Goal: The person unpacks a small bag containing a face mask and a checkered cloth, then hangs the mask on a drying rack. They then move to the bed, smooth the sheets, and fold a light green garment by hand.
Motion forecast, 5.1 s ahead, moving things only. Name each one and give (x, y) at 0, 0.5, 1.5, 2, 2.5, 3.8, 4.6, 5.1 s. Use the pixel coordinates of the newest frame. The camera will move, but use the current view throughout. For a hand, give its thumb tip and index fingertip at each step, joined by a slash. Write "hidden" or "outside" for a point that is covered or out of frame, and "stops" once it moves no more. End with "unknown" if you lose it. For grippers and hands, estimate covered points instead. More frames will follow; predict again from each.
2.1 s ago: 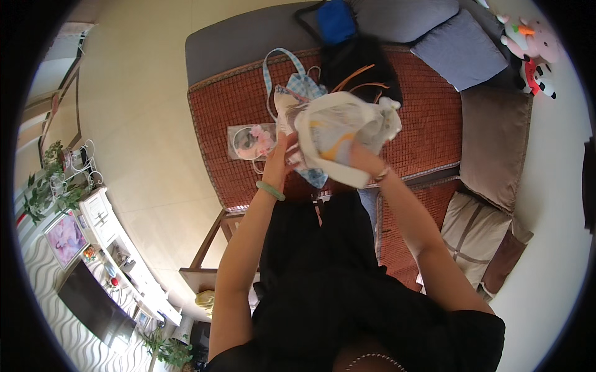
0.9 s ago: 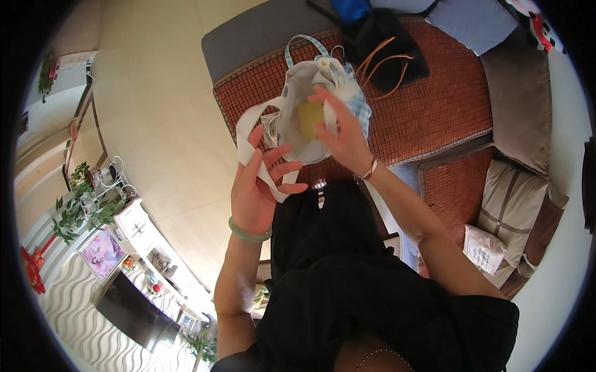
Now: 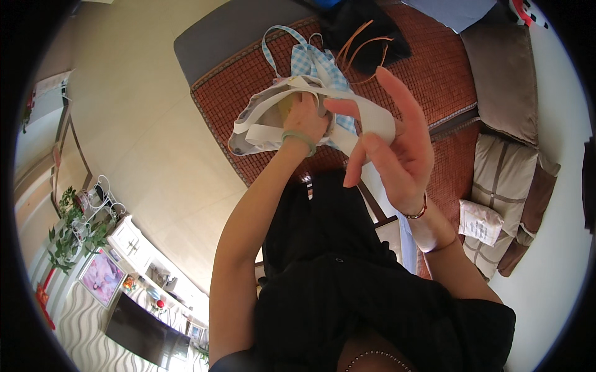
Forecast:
white printed tote bag: (277, 119) (287, 119) (302, 129) (299, 122) (306, 120) (303, 124) stops
left hand: (325, 107)/(316, 96) (287, 122)/(287, 121) (313, 139)/(310, 138) (311, 135)/(310, 133) (315, 133)/(313, 132) (300, 125)/(300, 126) (305, 122)/(306, 123) (304, 124)/(306, 126)
right hand: (374, 139)/(381, 72) (413, 111)/(418, 58) (402, 115)/(393, 98) (328, 135)/(323, 130) (316, 122)/(318, 119) (341, 123)/(338, 119) (331, 128)/(327, 122) (340, 129)/(336, 125)

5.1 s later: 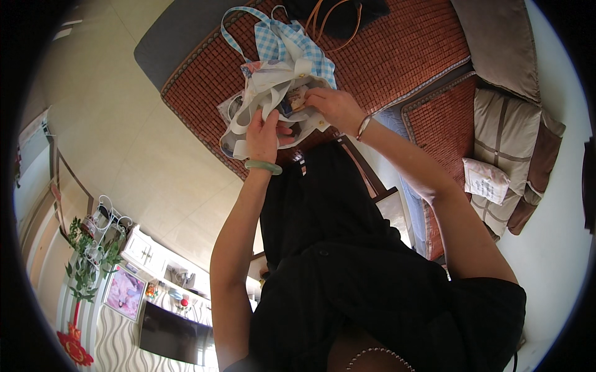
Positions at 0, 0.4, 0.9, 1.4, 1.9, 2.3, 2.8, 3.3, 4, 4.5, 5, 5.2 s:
white printed tote bag: (274, 110) (273, 110) (275, 110) (282, 121) (259, 136) (153, 180) (105, 220) (139, 240) (119, 200) (86, 167) (114, 115) (131, 101)
left hand: (275, 111)/(279, 112) (275, 109)/(279, 112) (267, 116)/(271, 118) (241, 151)/(260, 139) (162, 201)/(177, 167) (143, 209)/(135, 168) (95, 205)/(103, 188) (114, 209)/(116, 194) (104, 182)/(112, 180) (51, 186)/(89, 156) (74, 125)/(100, 106) (83, 122)/(110, 92)
right hand: (317, 108)/(312, 104) (300, 115)/(293, 111) (311, 73)/(292, 60) (313, 91)/(286, 83) (295, 108)/(297, 96) (168, 220)/(135, 173) (109, 236)/(90, 213) (120, 249)/(112, 224) (112, 209)/(120, 191) (72, 192)/(67, 176) (133, 109)/(150, 82) (223, 87)/(233, 79)

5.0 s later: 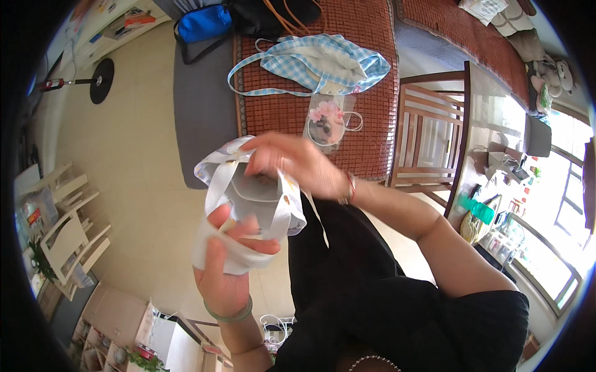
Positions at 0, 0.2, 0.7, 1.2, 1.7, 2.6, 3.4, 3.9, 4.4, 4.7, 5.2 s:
white printed tote bag: (250, 189) (260, 154) (274, 117) (286, 106) (278, 116) (252, 149) (272, 144) (289, 136) (301, 140) (297, 145) (302, 129)
pink floral face mask in clear plastic wrapper: (326, 122) (326, 122) (326, 122) (319, 115) (353, 102) (308, 129) (302, 109) (294, 150) (291, 143) (295, 139) (311, 102)
left hand: (205, 239)/(220, 201) (219, 217)/(222, 174) (234, 178)/(249, 156) (250, 149)/(255, 136) (272, 159)/(248, 134) (301, 190)/(281, 150) (221, 193)/(202, 159) (261, 203)/(226, 156) (251, 204)/(208, 164) (236, 194)/(192, 164) (283, 177)/(300, 155)
right hand: (262, 173)/(251, 142) (298, 120)/(297, 109) (343, 104)/(349, 101) (333, 121)/(335, 124) (369, 118)/(371, 115) (343, 152)/(327, 133) (338, 129)/(337, 117) (327, 161)/(326, 158) (297, 154)/(297, 142) (334, 155)/(339, 137) (324, 185)/(315, 165)

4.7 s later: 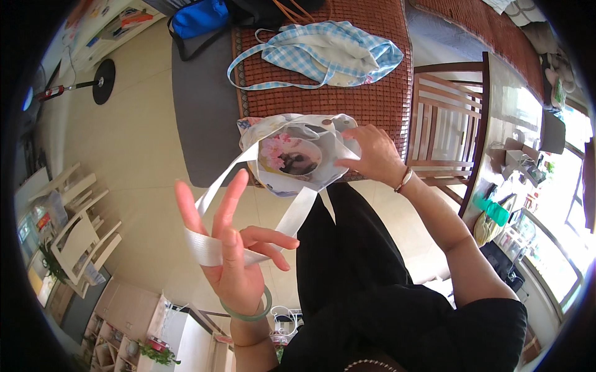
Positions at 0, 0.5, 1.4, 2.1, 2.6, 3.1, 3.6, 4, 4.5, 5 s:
white printed tote bag: (298, 153) (300, 140) (288, 110) (296, 114) (279, 122) (246, 150) (246, 160) (239, 158) (228, 148) (222, 153)
blue checkered cloth bag: (331, 55) (331, 55) (332, 35) (343, 61) (329, 58) (359, 55) (355, 95) (333, 99) (297, 97) (312, 122)
pink floral face mask in clear plastic wrapper: (291, 154) (290, 132) hidden hidden hidden hidden hidden hidden hidden hidden
pale yellow fabric headband: hidden hidden hidden (315, 68) (311, 60) (307, 54) (307, 69) (289, 83) (304, 50) (311, 34)
left hand: (221, 228)/(179, 187) (278, 199)/(300, 167) (257, 162)/(284, 154) (269, 170)/(293, 154) (233, 187)/(247, 156) (191, 253)/(197, 181) (250, 245)/(212, 173) (274, 245)/(232, 175) (244, 242)/(208, 183) (237, 232)/(209, 176)
right hand: (342, 157)/(348, 137) (324, 210)/(315, 185) (320, 80)/(319, 75) (339, 52)/(348, 44) (386, 3)/outside (541, 50)/(479, 29) (439, 124)/(412, 105) (385, 85)/(376, 61) (309, 103)/(302, 98) (354, 34)/(347, 38)

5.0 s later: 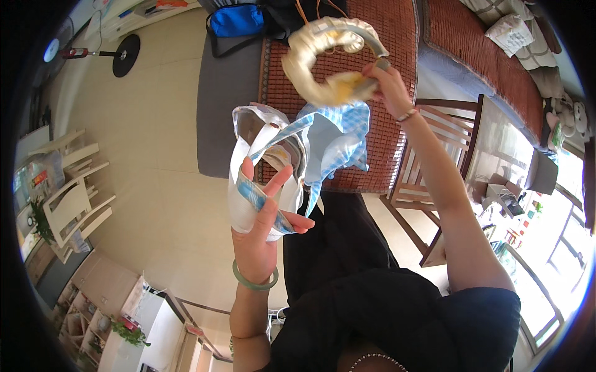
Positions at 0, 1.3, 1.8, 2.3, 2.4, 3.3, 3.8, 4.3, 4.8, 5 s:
white printed tote bag: (265, 147) (264, 196) (258, 202) (191, 247) (171, 267) (221, 329) (221, 337) (208, 344) (196, 333) (188, 341)
blue checkered cloth bag: (333, 139) (348, 155) (360, 170) (252, 261) (233, 286) (168, 328) (161, 351) (153, 350) (156, 333) (153, 337)
pale yellow fabric headband: (333, 61) (292, 68) stops
left hand: (269, 202)/(248, 162) (274, 263)/(257, 204) (261, 240)/(265, 203) (246, 310)/(208, 254) (233, 333)/(188, 281) (202, 329)/(195, 320) (207, 345)/(201, 338) (182, 347)/(182, 332) (174, 344)/(173, 340) (172, 352)/(170, 349)
right hand: (368, 71)/(362, 73) (387, 97)/(380, 99) (376, 142)/(358, 139) (311, 160)/(305, 138) (285, 152)/(286, 127) (138, 342)/(130, 336) (118, 367)/(110, 357) (124, 356)/(122, 352) (126, 331)/(124, 328) (130, 330)/(129, 327)

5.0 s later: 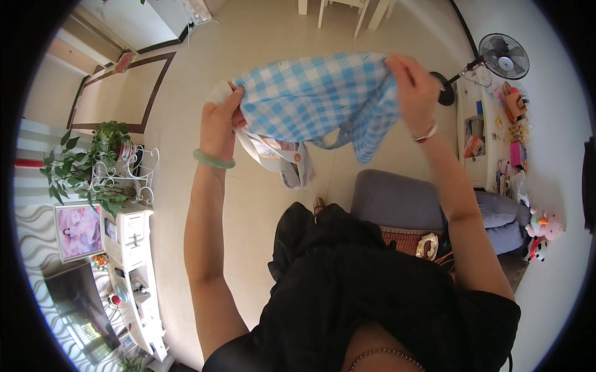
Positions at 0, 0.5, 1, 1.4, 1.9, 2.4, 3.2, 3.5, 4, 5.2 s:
white printed tote bag: (284, 160) (207, 145) (143, 126) (142, 112) (134, 98) (118, 63) (79, 69) (76, 71) (68, 76) (61, 80)
blue checkered cloth bag: (321, 100) (254, 95) (163, 89) (142, 42) outside (129, 29) (84, 61) (79, 66) (71, 67) (63, 74)
left hand: (240, 94)/(244, 93) (185, 93)/(187, 86) (136, 72)/(143, 67) (125, 91)/(133, 87) (128, 76)/(141, 75) (105, 56)/(108, 51) (78, 56)/(80, 56) (69, 65)/(72, 64) (63, 68)/(66, 67) (58, 74)/(61, 72)
right hand: (367, 80)/(363, 76) (287, 57)/(286, 58) (168, 84)/(172, 73) (128, 7)/(138, 8) outside outside (80, 54)/(80, 58) (72, 60)/(73, 62) (65, 67)/(65, 68) (59, 73)/(60, 73)

